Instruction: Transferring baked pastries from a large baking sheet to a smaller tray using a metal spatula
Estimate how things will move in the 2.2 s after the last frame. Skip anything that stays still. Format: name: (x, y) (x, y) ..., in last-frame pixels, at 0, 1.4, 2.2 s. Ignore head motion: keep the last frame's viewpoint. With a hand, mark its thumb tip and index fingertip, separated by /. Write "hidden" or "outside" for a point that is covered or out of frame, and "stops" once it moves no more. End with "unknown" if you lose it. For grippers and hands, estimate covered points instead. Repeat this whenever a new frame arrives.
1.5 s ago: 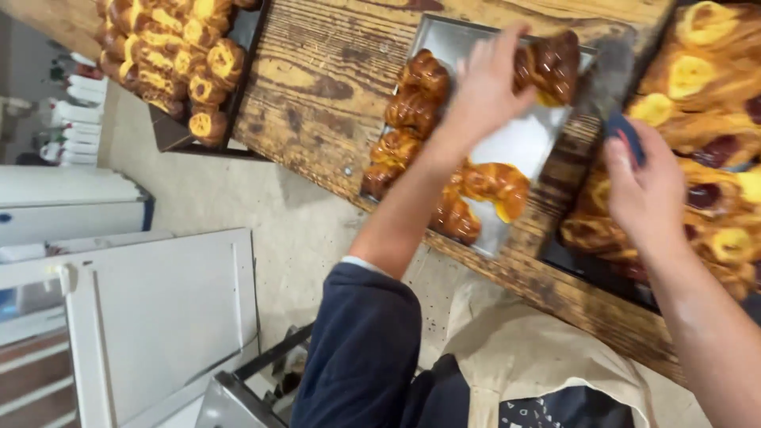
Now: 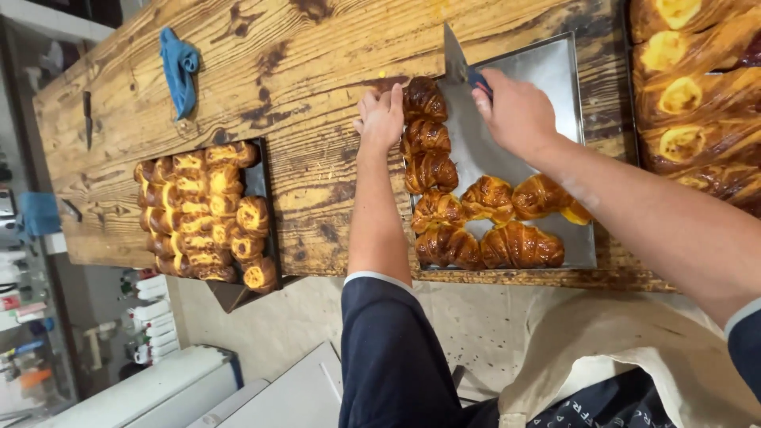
metal spatula with blue handle: (461, 64) outside outside
dark glazed croissant: (423, 99) (477, 72) (477, 72)
left hand: (397, 84)/(400, 97) outside outside
right hand: (474, 89)/(481, 95) outside outside

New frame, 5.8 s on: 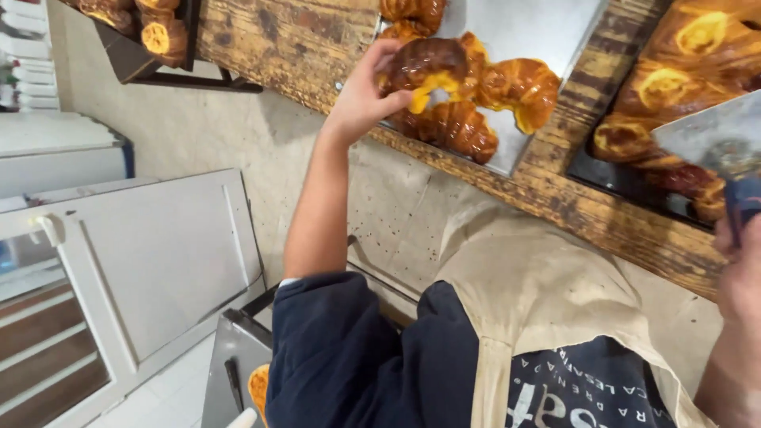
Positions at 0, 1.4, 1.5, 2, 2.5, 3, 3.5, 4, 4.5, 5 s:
metal spatula with blue handle: (725, 155) (670, 99) outside outside outside outside outside outside outside outside
small dark glazed croissant: (428, 69) (482, 20) stops
left hand: (414, 96)/(409, 55) (448, 43)/outside (459, 84)/(471, 18) (748, 190)/outside outside outside outside outside outside outside
right hand: outside/(728, 226) (690, 157)/(694, 132) outside outside outside outside outside outside outside outside

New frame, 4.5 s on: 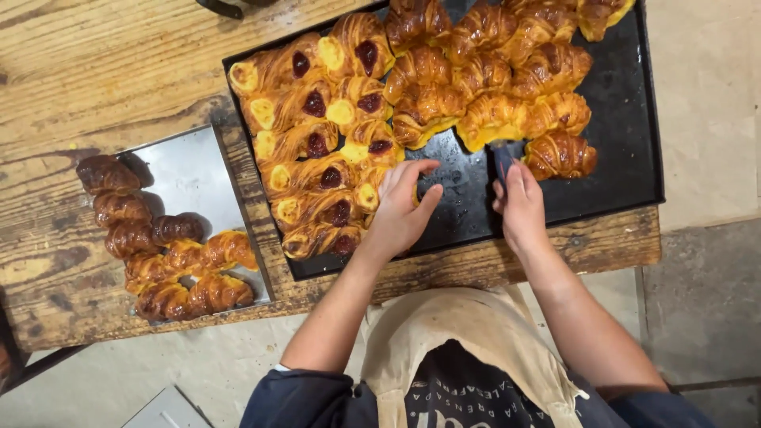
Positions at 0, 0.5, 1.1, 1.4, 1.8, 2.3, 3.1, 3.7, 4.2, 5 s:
metal spatula with blue handle: (503, 155) (562, 134) outside outside (401, 43) (202, 154) (184, 169) (169, 182) (221, 178) outside
brown glazed croissant: (417, 20) (417, 20) (429, 19) (428, 8) (355, 81) (193, 176) (183, 173) (181, 189) (174, 202) (174, 202)
left hand: (442, 191)/(440, 167) (413, 106)/(407, 86) (425, 53)/outside (420, 40)/outside (343, 103)/(317, 71) (183, 198)/(153, 169) (123, 186)/(140, 166) (107, 197)/(134, 196) (90, 208)/(83, 176) (393, 74)/(406, 48)
right hand: (515, 167)/(506, 159) (612, 174)/(599, 158) (502, 2)/outside (516, 6)/outside (417, 78)/(409, 68) (224, 171)/(231, 165) (198, 193)/(218, 179) (181, 205)/(203, 188) (247, 209)/(254, 191) (673, 18)/(653, 11)

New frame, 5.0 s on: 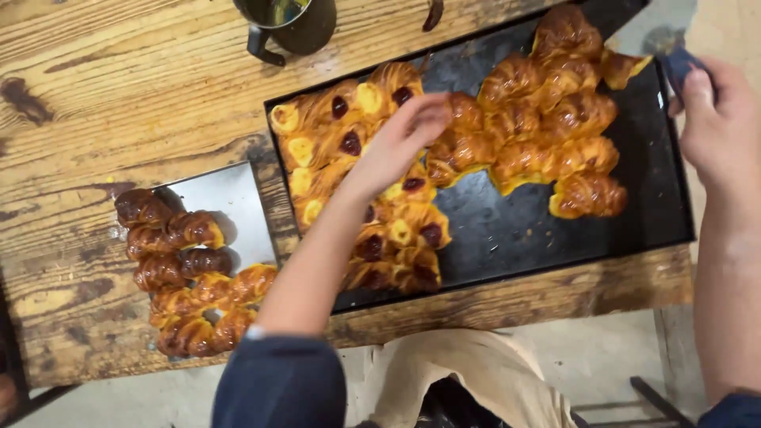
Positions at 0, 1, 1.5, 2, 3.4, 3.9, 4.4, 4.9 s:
metal spatula with blue handle: (666, 42) (644, 26) (501, 95) (351, 168) (249, 244) (226, 244) (185, 241) (340, 245)
brown glazed croissant: (194, 229) (194, 229) (194, 229) (194, 229) (194, 229) (194, 229) (200, 262) (184, 263)
large dark glazed croissant: (566, 32) (588, 39) (454, 121) (321, 201) (230, 284) stops
left hand: (442, 121)/(448, 96) (572, 69)/(566, 30) (601, 29)/outside (323, 219)/(300, 185) (181, 351)/(178, 330) (163, 293)/(168, 267) (138, 261)/(173, 254) (134, 349)/(166, 324)
right hand: (698, 72)/(677, 65) (694, 52)/(676, 45) (621, 66)/(601, 58) (397, 194)/(385, 182) (269, 261)/(280, 240) (242, 260)/(258, 241) (202, 251)/(222, 243) (374, 283)/(372, 262)

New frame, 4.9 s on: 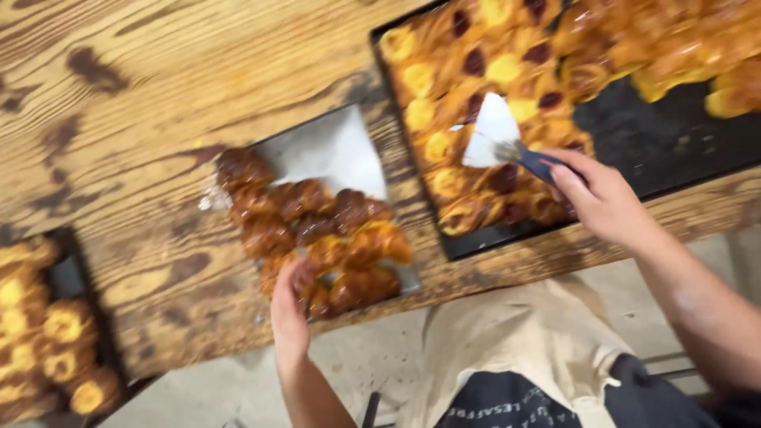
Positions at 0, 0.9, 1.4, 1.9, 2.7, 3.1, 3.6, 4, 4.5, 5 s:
metal spatula with blue handle: (501, 140) (714, 149) (618, 92) (649, 116) (451, 182) (374, 189) (398, 128) (385, 153) (381, 166) (357, 105)
joined pair of golden croissants: (589, 53) (589, 53) (590, 60) (613, 66) (402, 152) (335, 154) (342, 143) (340, 147) (342, 156) (342, 156)
left hand: (287, 277)/(306, 255) (638, 110)/(629, 98) unknown
right hand: (556, 170)/(539, 155) outside/(760, 164) (658, 105)/(656, 121) (682, 110)/(658, 117) (476, 192)/(457, 182) (387, 194)/(386, 204) (428, 166)/(433, 147) (414, 174)/(424, 161) (409, 181)/(419, 168) (387, 126)/(394, 120)

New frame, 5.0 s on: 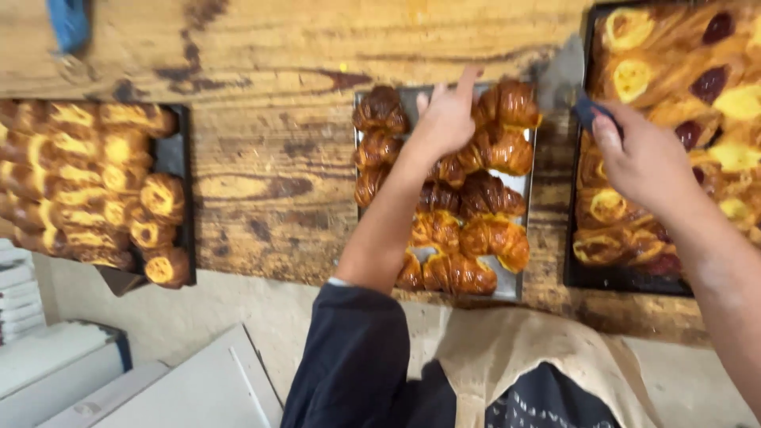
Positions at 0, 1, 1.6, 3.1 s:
metal spatula with blue handle: (567, 83) outside outside outside
left hand: (453, 127)/(483, 69) outside/(759, 264) outside outside
right hand: (599, 119)/(596, 114) outside outside outside

